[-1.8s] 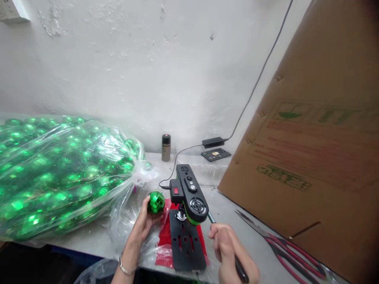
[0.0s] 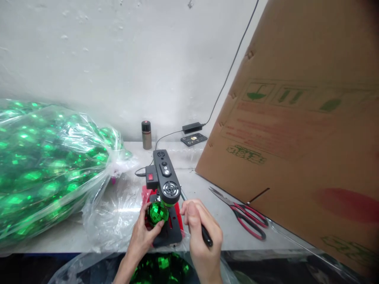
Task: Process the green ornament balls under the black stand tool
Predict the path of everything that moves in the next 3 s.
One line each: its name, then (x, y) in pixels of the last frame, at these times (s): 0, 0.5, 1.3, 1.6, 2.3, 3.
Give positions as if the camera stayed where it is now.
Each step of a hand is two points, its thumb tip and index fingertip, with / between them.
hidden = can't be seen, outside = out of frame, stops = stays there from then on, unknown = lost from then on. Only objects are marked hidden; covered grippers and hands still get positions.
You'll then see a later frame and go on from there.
green faceted ornament ball: (158, 214) (167, 220) stops
drill stand lever with black grip: (198, 222) (199, 224) (197, 231) (197, 231) (197, 231) (193, 238)
left hand: (159, 218)/(151, 203) (171, 227)/(160, 204) (172, 229)/(162, 206) stops
right hand: (191, 204)/(184, 225) (191, 208)/(182, 224) (193, 217)/(183, 236) (193, 216)/(184, 236) (192, 217)/(184, 236) (193, 222)/(182, 241)

